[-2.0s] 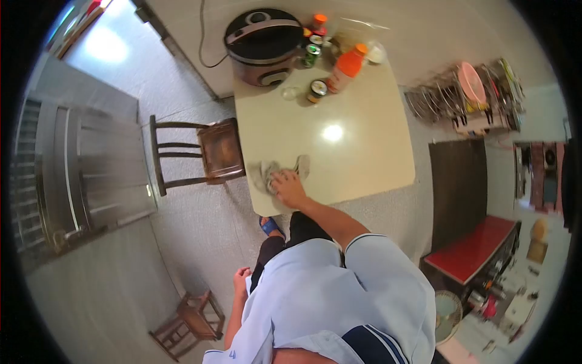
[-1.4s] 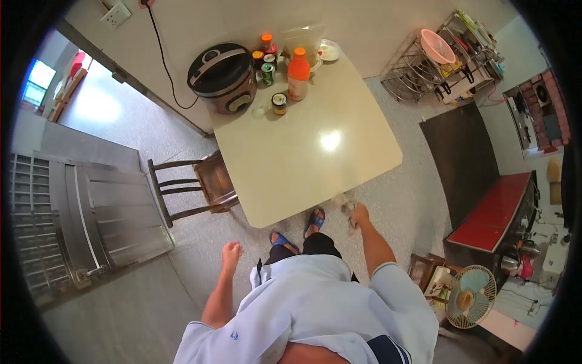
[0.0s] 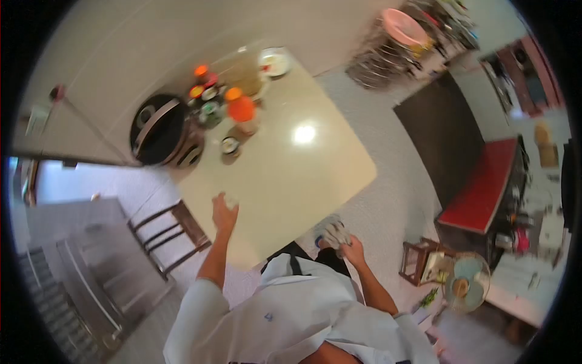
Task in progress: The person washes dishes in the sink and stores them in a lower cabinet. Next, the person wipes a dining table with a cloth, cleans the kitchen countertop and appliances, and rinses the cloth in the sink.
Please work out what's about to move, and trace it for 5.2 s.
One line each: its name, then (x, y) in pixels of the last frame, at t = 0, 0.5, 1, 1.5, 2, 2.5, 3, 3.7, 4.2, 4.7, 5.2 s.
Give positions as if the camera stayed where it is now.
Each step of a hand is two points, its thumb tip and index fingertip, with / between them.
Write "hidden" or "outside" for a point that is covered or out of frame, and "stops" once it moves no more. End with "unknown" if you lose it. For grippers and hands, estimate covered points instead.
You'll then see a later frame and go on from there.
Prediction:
grey wiping cloth: (335, 233) (369, 218) (425, 221) (452, 190) (455, 190) (479, 156) (480, 151) (498, 123) (512, 167) (508, 194) (511, 183)
small clear plastic cup: (229, 202) (336, 198) (409, 178) (439, 138) (454, 124) (468, 107) hidden hidden hidden hidden hidden
left hand: (236, 205)/(223, 193) (341, 206)/(337, 189) (412, 185)/(418, 169) (441, 145)/(445, 132) (458, 128)/(457, 117) (472, 110)/(469, 101) (463, 71)/(456, 65) (460, 90)/(460, 91) (482, 104)/(482, 104) (479, 113)/(478, 114) (500, 125)/(500, 124)
right hand: (342, 245)/(341, 238) (375, 225)/(374, 219) (424, 226)/(425, 223) (452, 195)/(453, 193) (457, 189)/(457, 190) (480, 160)/(479, 160) (480, 152)/(480, 151) (500, 124)/(499, 126) (512, 167)/(513, 172) (508, 190)/(507, 193) (510, 178)/(510, 181)

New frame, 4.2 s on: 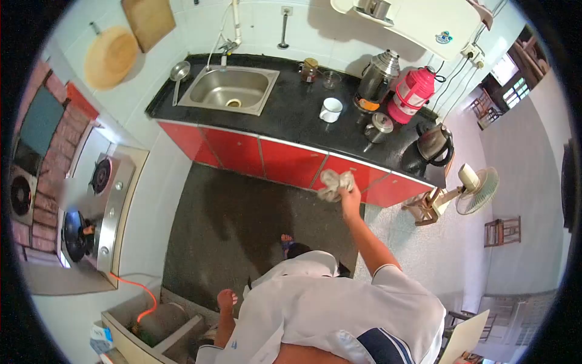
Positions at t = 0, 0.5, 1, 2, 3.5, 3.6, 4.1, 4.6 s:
grey wiping cloth: (335, 185) (345, 140) (307, 131) (192, 111) (177, 101) (190, 76) (198, 68) (205, 61)
steel water ladle: (180, 74) (180, 74) (180, 74) (180, 74) (166, 66) (164, 66) (160, 65) (162, 69)
left hand: (230, 289)/(231, 290) (232, 268)/(233, 267) (186, 198)/(186, 202) (141, 174)/(145, 175) (154, 97)/(153, 99) (152, 97)/(151, 97) (148, 97)/(147, 96) (150, 102)/(148, 102)
right hand: (340, 188)/(343, 176) (334, 141)/(339, 140) (296, 134)/(302, 133) (183, 117)/(189, 114) (173, 91)/(174, 88) (185, 80)/(187, 77) (170, 85)/(170, 80) (199, 64)/(203, 62)

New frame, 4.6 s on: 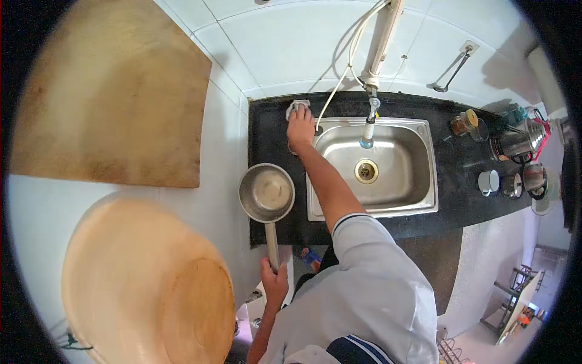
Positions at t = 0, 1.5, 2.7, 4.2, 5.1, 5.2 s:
grey wiping cloth: (297, 111) (351, 108) (440, 157) (421, 222) (416, 221) (407, 219)
steel water ladle: (267, 196) (288, 182) (273, 164) (269, 158) stops
left hand: (284, 263)/(273, 259) (307, 239)/(301, 239) (294, 212)/(288, 212) (295, 269)/(291, 267) (332, 259)/(332, 255) (331, 260)/(331, 257)
right hand: (288, 119)/(291, 111) (359, 118)/(354, 113) (438, 163)/(438, 153) (411, 232)/(416, 219) (400, 234)/(412, 221) (387, 234)/(400, 220)

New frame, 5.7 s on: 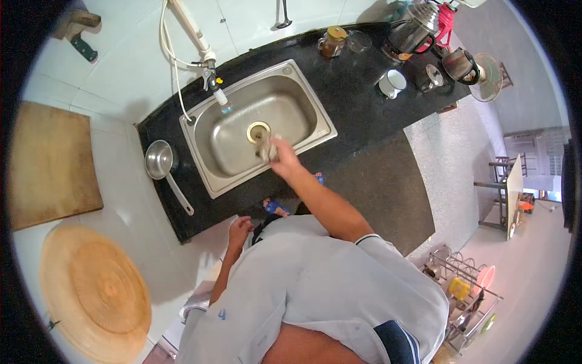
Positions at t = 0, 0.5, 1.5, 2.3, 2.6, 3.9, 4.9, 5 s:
grey wiping cloth: (266, 147) (244, 181) (394, 109) (383, 118) (378, 112) (378, 111) (405, 86) (403, 96)
white enamel mug with blue rim: (392, 84) (392, 84) (392, 84) (388, 83) (369, 79) (245, 135) (303, 113) (306, 110)
left hand: (249, 222)/(250, 219) (245, 221)/(247, 217) (288, 176)/(289, 176) (386, 95)/(382, 98) (359, 88)/(359, 96) (255, 149)/(253, 152) (289, 128)/(289, 140) (292, 126)/(291, 139)
right hand: (271, 138)/(270, 134) (256, 192)/(249, 186) (389, 124)/(388, 113) (378, 134)/(377, 123) (376, 132)/(374, 123) (373, 130)/(372, 119) (400, 92)/(400, 86) (395, 108)/(394, 100)

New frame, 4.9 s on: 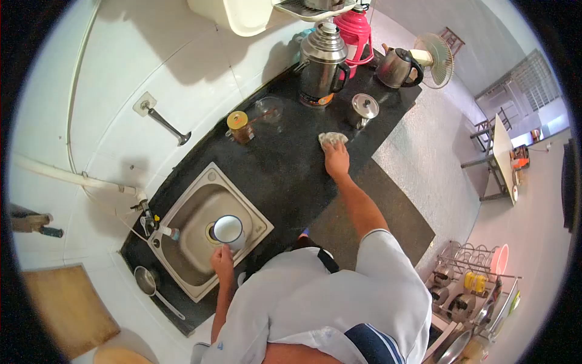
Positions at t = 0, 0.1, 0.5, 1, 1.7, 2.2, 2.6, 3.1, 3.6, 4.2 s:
grey wiping cloth: (332, 140) (334, 152) (313, 151) (301, 190) (343, 198) (352, 234) (345, 229) (308, 202) (233, 246) (216, 259)
white enamel mug with blue rim: (228, 232) (228, 230) (241, 220) (251, 221) (271, 212) (308, 167) (317, 148) stops
left hand: (224, 245)/(228, 255) (225, 243)/(229, 255) (233, 235)/(236, 247) (244, 235)/(245, 248) (261, 225)/(261, 237) (292, 175)/(295, 181) (305, 155)/(308, 163) (279, 188)/(290, 188) (220, 248)/(226, 240) (204, 259)/(209, 251)
right hand: (329, 150)/(327, 142) (329, 169)/(326, 161) (319, 167)/(312, 164) (302, 213)/(296, 207) (343, 204)/(343, 198) (357, 233)/(355, 228) (353, 231)/(351, 223) (318, 198)/(309, 190) (243, 235)/(240, 230) (215, 238)/(216, 228)

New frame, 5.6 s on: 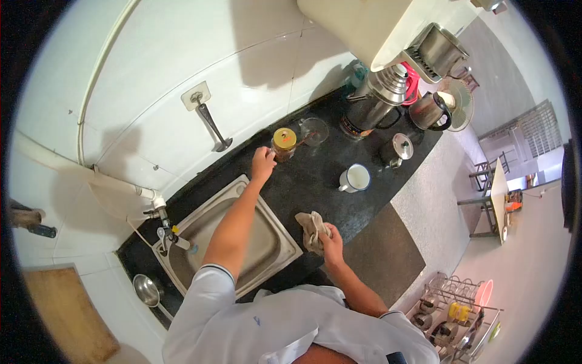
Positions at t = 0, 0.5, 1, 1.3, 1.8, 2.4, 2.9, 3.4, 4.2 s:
grey wiping cloth: (313, 230) (299, 178) (285, 137) (308, 162) (309, 158) (315, 182) (317, 195) (310, 148) (310, 149)
glass jar mug with yellow lid: (284, 144) (261, 157) (251, 156) (251, 156) (255, 150) (260, 146) stops
clear glass cup with stirring stick: (313, 132) (313, 132) (313, 132) (313, 132) (313, 132) (313, 132) (314, 130) (301, 148) (287, 189)
left hand: (272, 152)/(270, 153) (252, 165)/(252, 171) (242, 167)/(243, 172) (241, 167)/(243, 173) (248, 161)/(249, 166) (287, 180)/(287, 183) (315, 137)/(308, 140) (294, 158)/(296, 154) (278, 200)/(272, 188)
right hand: (321, 232)/(322, 225) (301, 188)/(305, 177) (275, 154)/(272, 141) (297, 178)/(298, 168) (295, 178)/(294, 169) (310, 201)/(311, 189) (312, 215)/(314, 201) (295, 168)/(298, 153) (298, 166)/(300, 152)

